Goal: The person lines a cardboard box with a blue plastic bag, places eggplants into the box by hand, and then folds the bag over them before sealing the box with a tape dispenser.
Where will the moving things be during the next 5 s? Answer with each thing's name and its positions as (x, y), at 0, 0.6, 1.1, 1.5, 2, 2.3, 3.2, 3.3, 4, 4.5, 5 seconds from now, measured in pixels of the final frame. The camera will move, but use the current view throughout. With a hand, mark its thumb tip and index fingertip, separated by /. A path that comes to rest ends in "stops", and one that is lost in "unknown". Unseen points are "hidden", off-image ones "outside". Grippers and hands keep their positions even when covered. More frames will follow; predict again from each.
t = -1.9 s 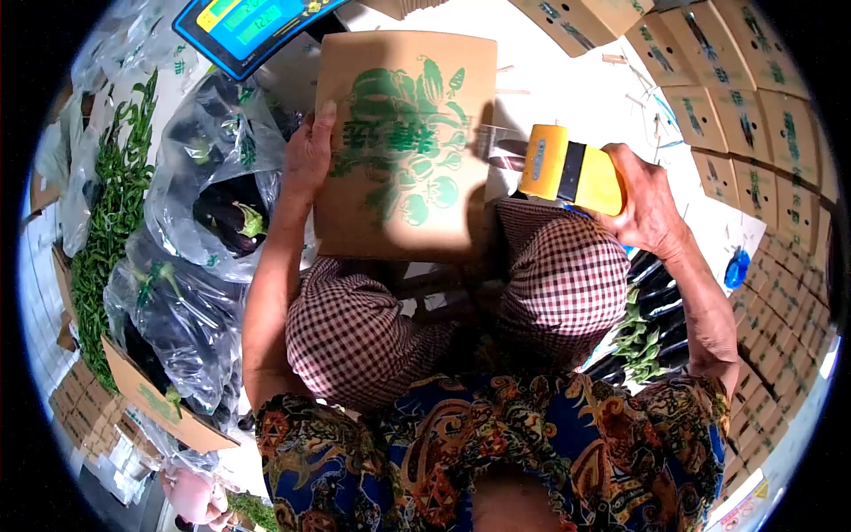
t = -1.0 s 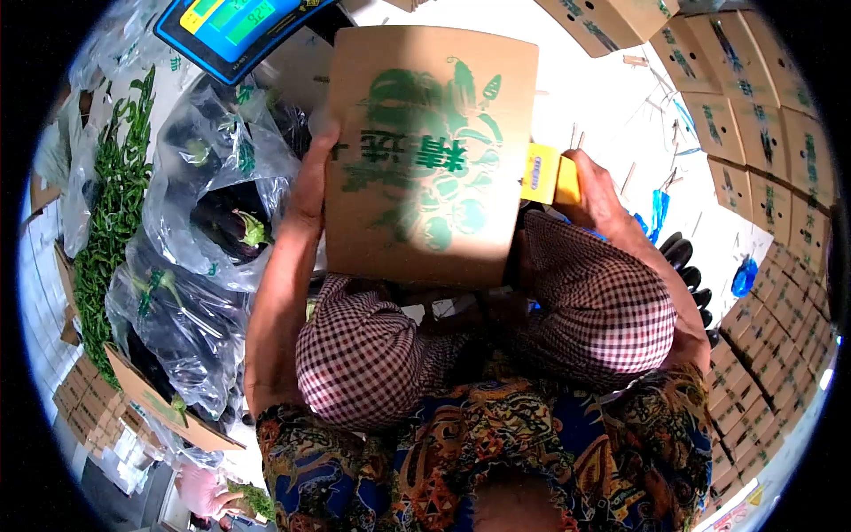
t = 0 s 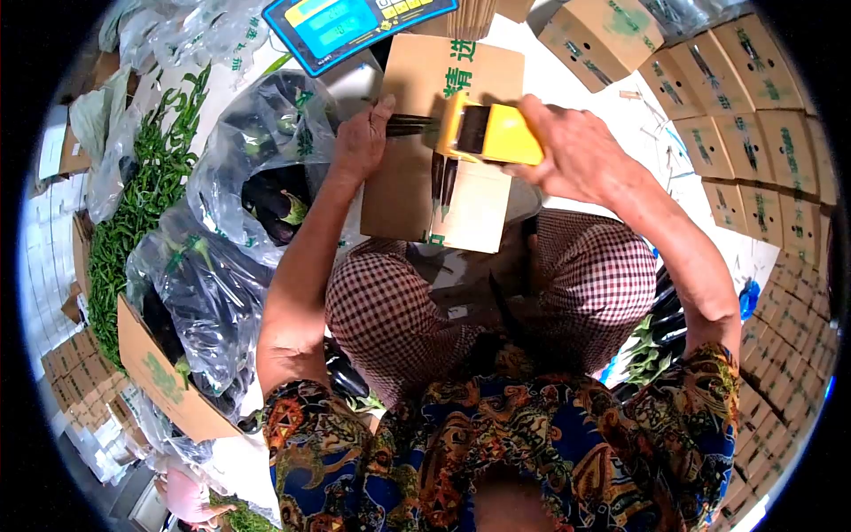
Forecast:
brown cardboard box with green print: (441, 144) (424, 149) (423, 148) (420, 148) (535, 176) (506, 179) (476, 166) (477, 178) (481, 174) (484, 169) (473, 157)
yellow tape dispenser: (489, 133) (584, 191) (547, 176) (511, 156) (638, 91) (595, 113) (645, 159) (630, 162) (575, 156) (569, 156) (559, 176)
left hand: (388, 106)/(383, 113) (385, 100)/(378, 107) (383, 100)/(376, 105) (382, 102)/(383, 99) (521, 187)/(545, 129) (399, 180)/(396, 179) (380, 93)/(381, 91) (385, 99)/(384, 92) (426, 93)/(405, 90) (454, 96)/(433, 86) (373, 94)/(377, 82)
right hand: (518, 162)/(529, 121) (583, 208)/(599, 185) (565, 195)/(569, 172) (540, 171)/(538, 153) (650, 82)/(626, 85) (597, 104)/(582, 111) (668, 147)/(618, 130) (650, 151)/(611, 145) (573, 147)/(571, 143) (562, 149)/(562, 151) (549, 200)/(565, 159)

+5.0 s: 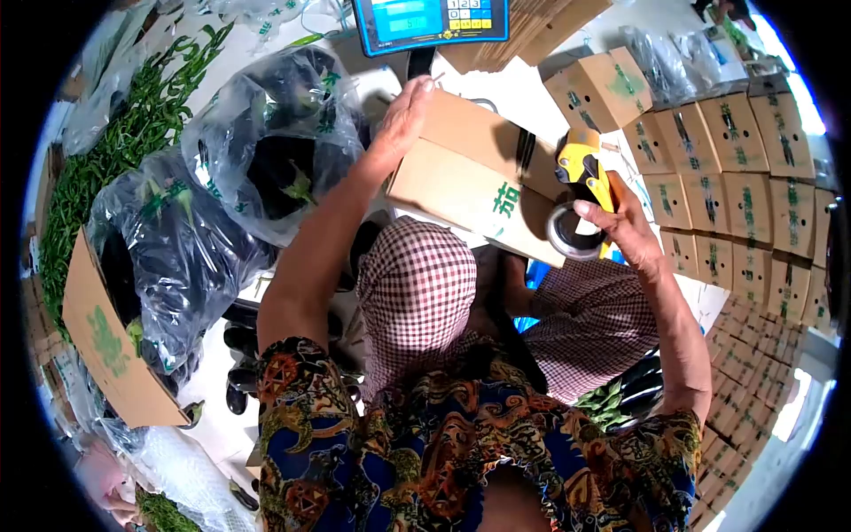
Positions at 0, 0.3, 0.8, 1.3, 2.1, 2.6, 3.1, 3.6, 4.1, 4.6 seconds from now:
yellow tape dispenser: (582, 190) (530, 152) (510, 147) (497, 146) (455, 138) (467, 144) (461, 147) (467, 150) (476, 144) (528, 162)
left hand: (428, 89)/(427, 80) (442, 108)/(452, 99) (453, 121)/(468, 126) (346, 113)/(355, 121) (376, 140)/(381, 148) (374, 142)/(378, 150) (400, 160)/(402, 160) (416, 124)/(422, 120) (449, 91)/(439, 82) (448, 102)/(439, 89)
right hand: (577, 205)/(584, 180) (520, 197)/(542, 149) (501, 191)/(531, 139) (505, 187)/(531, 135) (467, 169)/(490, 124) (485, 173)/(496, 124) (476, 171)/(483, 127) (488, 166)/(487, 127) (496, 167)/(501, 127) (549, 184)/(555, 152)

